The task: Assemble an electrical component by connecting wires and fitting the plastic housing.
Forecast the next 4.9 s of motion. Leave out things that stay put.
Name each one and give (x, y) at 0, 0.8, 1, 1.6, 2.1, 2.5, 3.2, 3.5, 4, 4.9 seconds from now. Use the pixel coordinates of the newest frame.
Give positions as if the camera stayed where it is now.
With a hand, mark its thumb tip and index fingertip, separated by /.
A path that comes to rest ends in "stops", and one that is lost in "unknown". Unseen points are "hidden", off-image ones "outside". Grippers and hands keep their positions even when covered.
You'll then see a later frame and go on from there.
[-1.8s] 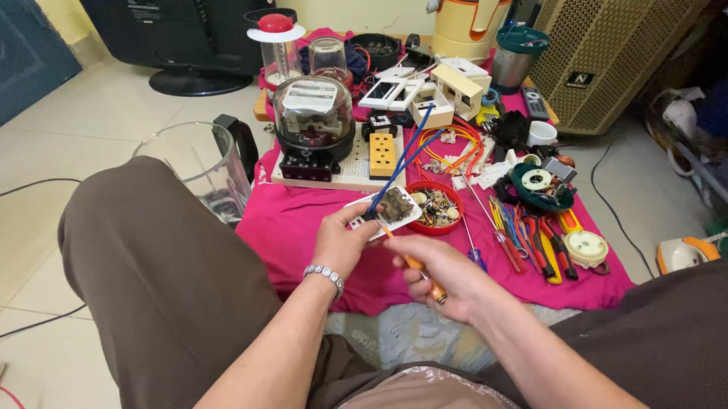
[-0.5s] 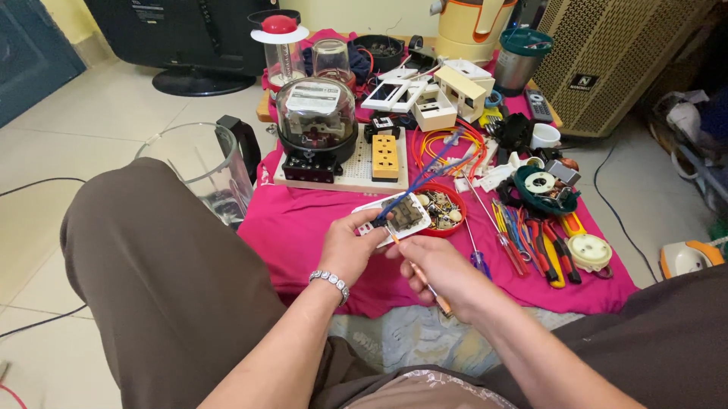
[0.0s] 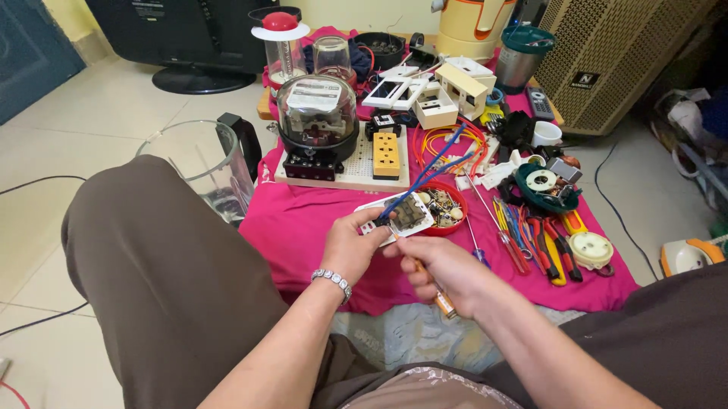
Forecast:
orange screwdriver: (425, 276) (428, 275) (429, 275) (423, 259) (418, 250) (417, 252) (415, 255) (414, 256) (414, 251) (417, 257)
left hand: (392, 233)/(388, 213) (391, 237)/(389, 214) (395, 236)/(394, 217) (384, 224)/(377, 208) stops
right hand: (403, 241)/(390, 253) (407, 244)/(399, 245) (405, 240)/(396, 250) (405, 253)/(402, 232) (402, 243)/(397, 242) (402, 249)/(396, 250) (406, 247)/(402, 249) (403, 242)/(399, 249) (403, 246)/(392, 232) (404, 241)/(401, 233)

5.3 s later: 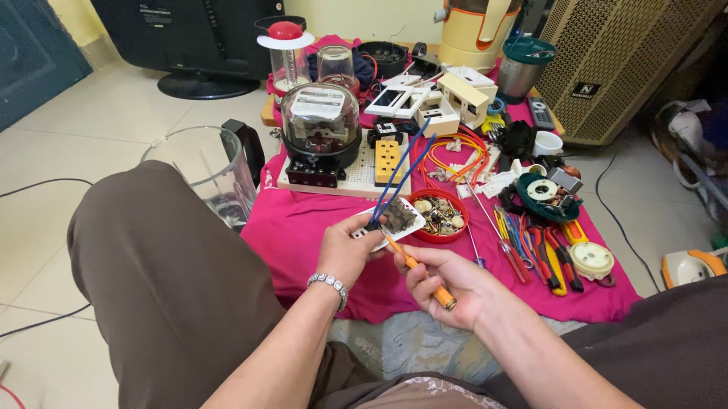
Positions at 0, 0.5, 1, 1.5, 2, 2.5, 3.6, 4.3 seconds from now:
left hand: (382, 237)/(378, 219) (380, 241)/(373, 217) (381, 241)/(374, 217) (382, 240)/(377, 220) (389, 242)/(386, 224) (382, 241)/(376, 221) (390, 242)/(392, 226) (394, 242)/(392, 226)
right hand: (409, 253)/(398, 250) (404, 258)/(396, 252) (400, 252)/(395, 253) (402, 248)/(392, 253) (401, 247)/(396, 253) (398, 252)/(394, 256) (401, 239)/(407, 251) (396, 239)/(401, 251)

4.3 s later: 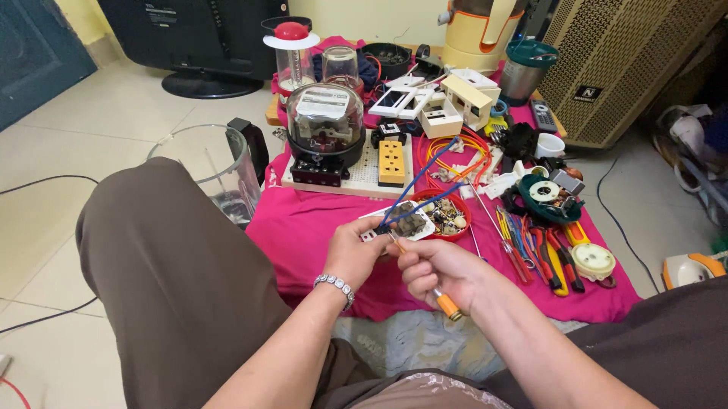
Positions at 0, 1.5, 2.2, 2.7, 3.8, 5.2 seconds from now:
orange screwdriver: (425, 277) (413, 253) (412, 254) (413, 255) (413, 254) (413, 247)
left hand: (396, 241)/(394, 225) (386, 238)/(381, 221) (381, 238)/(376, 219) (384, 237)/(378, 221) (382, 236)/(377, 219) (379, 233)/(373, 219)
right hand: (398, 238)/(404, 250) (407, 253)/(394, 243) (409, 256)/(395, 243) (409, 257)/(395, 245) (406, 254)/(395, 244) (407, 249)/(393, 241)

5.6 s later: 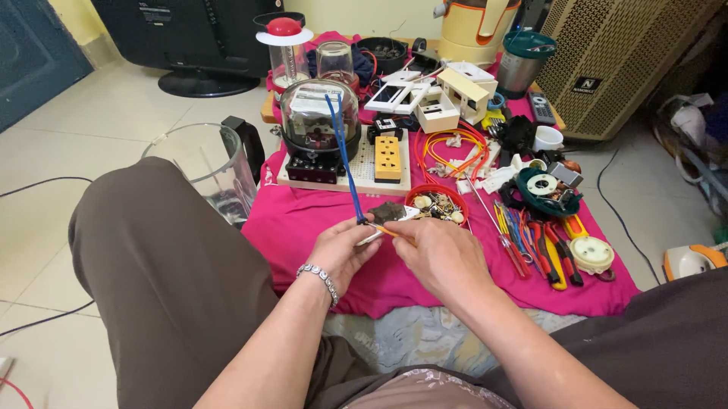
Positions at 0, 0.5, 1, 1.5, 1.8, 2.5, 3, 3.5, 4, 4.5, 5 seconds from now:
white socket plate with blue wires: (384, 219) (384, 216) (383, 220) (379, 219) (380, 217) (378, 211) (394, 224) (404, 234) (407, 234) (405, 200) (423, 199)
orange screwdriver: (409, 240) (411, 243) (409, 251) (409, 257) (408, 259) (485, 225) (489, 232) (494, 242) stops
white plastic housing box: (437, 112) (437, 112) (437, 112) (437, 112) (437, 112) (437, 112) (437, 112) (437, 112) (437, 112) (437, 112) (510, 74)
left hand: (376, 230)/(371, 217) (377, 230)/(372, 215) (375, 235)/(372, 217) (374, 234)/(372, 217) (373, 231)/(371, 214) (363, 203)/(358, 205) (380, 214)/(378, 215) (392, 225)/(390, 226) (399, 220)/(400, 223) (399, 201)/(391, 199) (413, 204)/(414, 206)
right hand: (399, 241)/(385, 234) (401, 241)/(384, 235) (399, 246)/(393, 237) (395, 245)/(387, 243) (397, 241)/(389, 247) (478, 236)/(483, 221) (461, 218)/(458, 210) (411, 183)/(405, 176) (410, 179)/(403, 174) (446, 148)/(441, 141) (520, 91)/(513, 112)

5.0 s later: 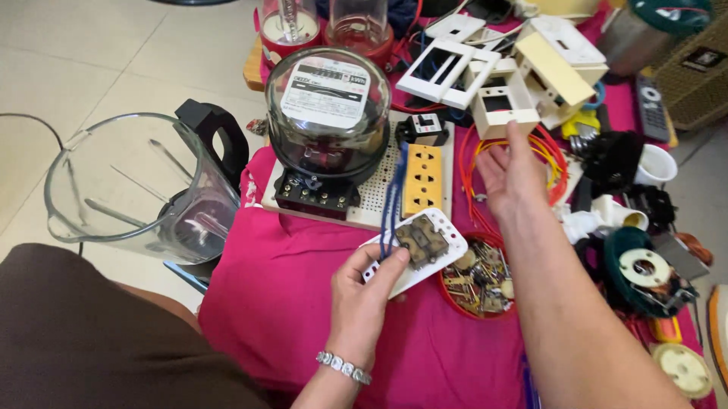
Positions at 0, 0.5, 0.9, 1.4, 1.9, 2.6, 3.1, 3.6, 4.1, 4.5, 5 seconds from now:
white socket plate with blue wires: (414, 250) (417, 256) (396, 250) (336, 239) (384, 268) (401, 284) (452, 254) (502, 253) stops
white plastic housing box: (504, 107) (516, 135) (487, 205) (405, 288) (395, 302) (395, 302) (389, 282) (377, 274) (364, 260) (368, 273) (361, 267)
left hand: (403, 257)/(404, 256) (406, 263)/(405, 260) (389, 250)/(382, 247) (323, 236)/(319, 247) (369, 260)/(365, 261) (369, 243)/(401, 266) (384, 271)/(353, 253) (357, 257)/(345, 239) (345, 232)/(332, 240) (332, 229)/(346, 245) (326, 229)/(331, 239)
right hand: (514, 124)/(508, 141) (525, 151)/(516, 154) (496, 216)/(498, 229) (428, 286)/(429, 288) (430, 260)/(444, 226) (398, 308)/(388, 267) (441, 258)/(447, 229) (523, 217)/(501, 217) (519, 215)/(497, 224) (511, 218)/(494, 219) (518, 217)/(488, 210)

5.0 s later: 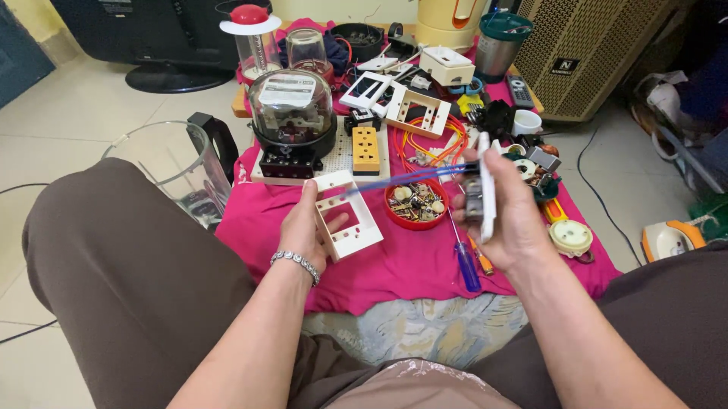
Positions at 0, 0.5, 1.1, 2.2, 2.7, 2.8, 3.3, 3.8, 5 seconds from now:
white plastic housing box: (346, 215) (343, 210) (335, 219) (351, 195) (349, 190) (351, 189) (348, 199) (356, 206) (357, 207)
left hand: (310, 177)/(316, 193) (315, 170)/(315, 183) (326, 199)/(303, 194) (340, 208)/(317, 201) (352, 198)/(337, 203) (355, 200)/(342, 199) (335, 191)/(340, 209) (350, 199)/(339, 206) (351, 197)/(352, 201)
right hand: (492, 144)/(467, 150) (487, 150)/(465, 152) (500, 147)/(478, 156) (507, 141)/(482, 155) (500, 142)/(476, 156) (500, 141)/(477, 157) (493, 144)/(472, 159) (491, 147)/(469, 161) (485, 149)/(464, 163)

